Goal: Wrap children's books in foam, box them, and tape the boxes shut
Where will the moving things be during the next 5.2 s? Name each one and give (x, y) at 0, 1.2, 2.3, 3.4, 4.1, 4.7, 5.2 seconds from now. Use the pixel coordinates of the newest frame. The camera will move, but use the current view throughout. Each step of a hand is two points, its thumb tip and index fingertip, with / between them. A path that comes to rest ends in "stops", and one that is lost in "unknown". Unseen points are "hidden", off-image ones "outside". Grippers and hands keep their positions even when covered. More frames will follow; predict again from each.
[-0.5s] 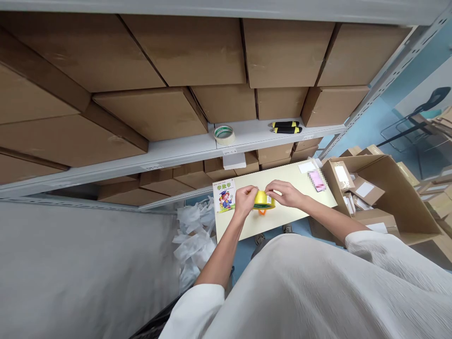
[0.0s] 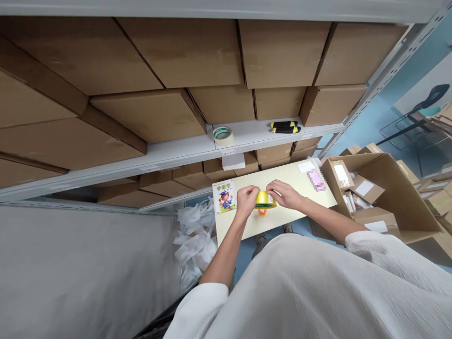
yellow packing tape roll: (264, 200) (263, 199) (259, 192) (253, 190) (258, 193) stops
left hand: (257, 190)/(256, 197) (256, 191)/(257, 196) (259, 190)/(258, 193) (267, 197)/(263, 197) (260, 193)/(261, 194) (255, 186)/(257, 192) (256, 186)/(256, 194)
right hand: (269, 194)/(264, 194) (265, 192)/(265, 194) (263, 186)/(266, 188) (267, 193)/(269, 194) (269, 191)/(269, 192) (264, 189)/(263, 191) (264, 188)/(264, 191)

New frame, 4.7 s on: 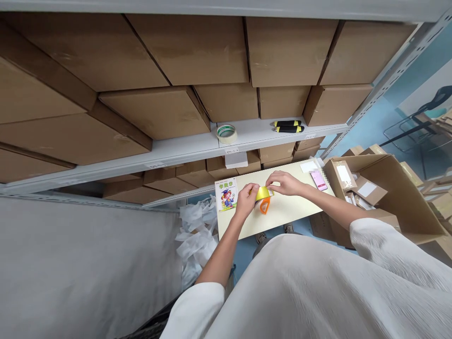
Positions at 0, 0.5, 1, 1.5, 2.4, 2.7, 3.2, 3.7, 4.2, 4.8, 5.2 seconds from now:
right hand: (267, 187)/(266, 189) (266, 187)/(267, 189) (266, 189)/(267, 191) (267, 186)/(264, 186) (269, 187)/(262, 187) (267, 187)/(265, 189) (269, 187)/(266, 191) (270, 187)/(267, 189) (273, 188)/(270, 191) (275, 190)/(273, 192) (278, 180)/(280, 179)

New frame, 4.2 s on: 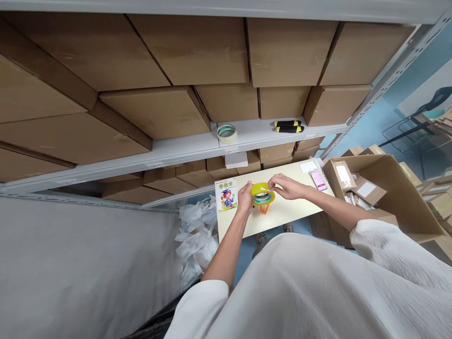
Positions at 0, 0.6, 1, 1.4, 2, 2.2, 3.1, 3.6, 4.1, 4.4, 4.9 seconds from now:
yellow packing tape roll: (262, 195) (262, 196) (257, 194) (268, 198) (280, 194) (281, 197) (284, 197) (281, 197) stops
orange and blue tape dispenser: (263, 207) (263, 207) (263, 207) (263, 207) (263, 198) (263, 197) (268, 192) (265, 187) stops
left hand: (252, 178)/(253, 187) (252, 182)/(253, 188) (249, 182)/(254, 185) (257, 186)/(262, 190) (255, 203)/(254, 199) (257, 206)/(254, 200) (258, 195)/(256, 197) (259, 194)/(257, 196) (265, 193)/(261, 197) stops
right hand: (273, 188)/(271, 190) (275, 189)/(273, 191) (278, 179)/(280, 178) (273, 185)/(271, 180) (285, 189)/(281, 184) (285, 192)/(282, 187) (287, 194)/(283, 188) (283, 194)/(281, 189) (279, 191)/(279, 185) stops

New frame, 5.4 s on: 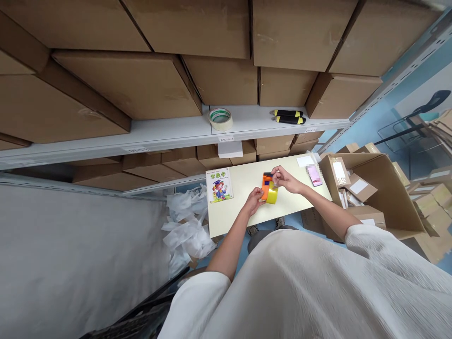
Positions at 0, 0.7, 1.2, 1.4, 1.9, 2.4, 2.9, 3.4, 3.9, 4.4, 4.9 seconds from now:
yellow packing tape roll: (272, 194) (269, 193) (264, 193) (264, 194) (271, 194) (277, 193) (276, 188) (281, 186) (284, 186) stops
orange and blue tape dispenser: (266, 186) (263, 185) (259, 182) (261, 182) (263, 185) (259, 181) (262, 177) (278, 169) (287, 169) (291, 172) (289, 175)
left hand: (266, 191)/(260, 194) (267, 194)/(263, 196) (265, 196)/(261, 197) (266, 197)/(261, 197) (264, 196)/(260, 196) (265, 195)/(261, 196) (267, 192)/(266, 189) (276, 187)/(277, 181) (281, 186)/(284, 180) (283, 186)/(285, 179) (282, 190)/(284, 180)
right hand: (276, 185)/(273, 175) (276, 180)/(274, 170) (278, 186)/(276, 186) (276, 187)/(275, 188) (277, 190)/(273, 187) (278, 185)/(276, 181) (276, 177)/(276, 173) (285, 178)/(285, 174) (289, 179)/(291, 175) (291, 180)/(294, 176) (290, 181)/(294, 178)

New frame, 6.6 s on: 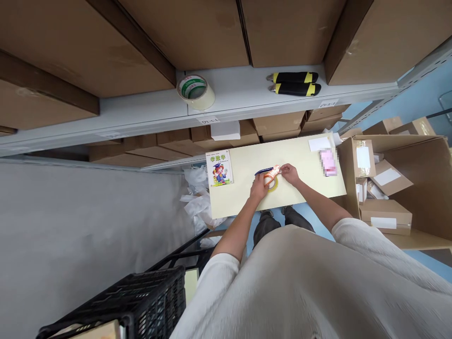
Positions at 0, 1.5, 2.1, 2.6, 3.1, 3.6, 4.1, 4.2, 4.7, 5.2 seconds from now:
yellow packing tape roll: (270, 182) (270, 185) (263, 187) (262, 186) (262, 187) (260, 187) (259, 185) (261, 183) (266, 185) (279, 182)
orange and blue tape dispenser: (270, 174) (266, 175) (262, 172) (261, 172) (261, 173) (259, 174) (259, 170) (260, 170) (264, 174) (271, 176)
left hand: (267, 185)/(266, 174) (265, 182)/(264, 178) (263, 187)/(262, 180) (262, 185)/(260, 180) (261, 185)/(259, 180) (259, 185)/(257, 181) (255, 180)/(253, 175) (254, 180)/(253, 173) (259, 183)/(257, 178) (262, 185)/(262, 180)
right hand: (281, 173)/(282, 169) (274, 169)/(274, 169) (271, 164)/(269, 165) (270, 163)/(268, 164) (269, 163)/(267, 163) (267, 162)/(272, 160) (269, 159)/(274, 158) (271, 160)/(275, 159) (283, 167)/(280, 166) (265, 185)/(269, 187)

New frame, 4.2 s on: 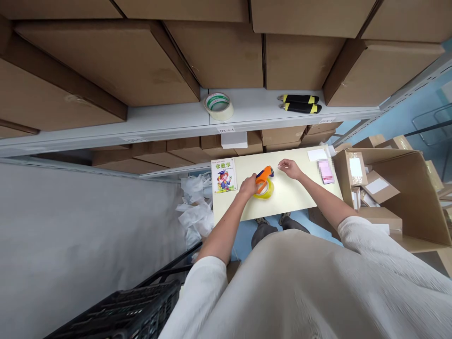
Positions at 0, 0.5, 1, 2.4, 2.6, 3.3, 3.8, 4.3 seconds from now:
yellow packing tape roll: (265, 189) (269, 192) (281, 189) (306, 172) stops
orange and blue tape dispenser: (263, 177) (267, 181) (274, 183) (300, 169) stops
black and yellow utility knife: (302, 107) (302, 107) (302, 107) (302, 107) (302, 107) (296, 110) (287, 171) (290, 187)
left hand: (259, 186)/(258, 180) (262, 189)/(261, 185) (266, 192)/(265, 187) (261, 192)/(264, 189) (262, 188)/(264, 185) (255, 192)/(257, 189) (249, 200)/(253, 199) (248, 212)/(252, 209)
right hand: (276, 167)/(279, 166) (286, 174)/(282, 173) (269, 191)/(273, 193) (302, 158)/(303, 159) (306, 128)/(305, 125) (305, 117)/(302, 114) (288, 176)/(290, 174) (290, 194)/(291, 191)

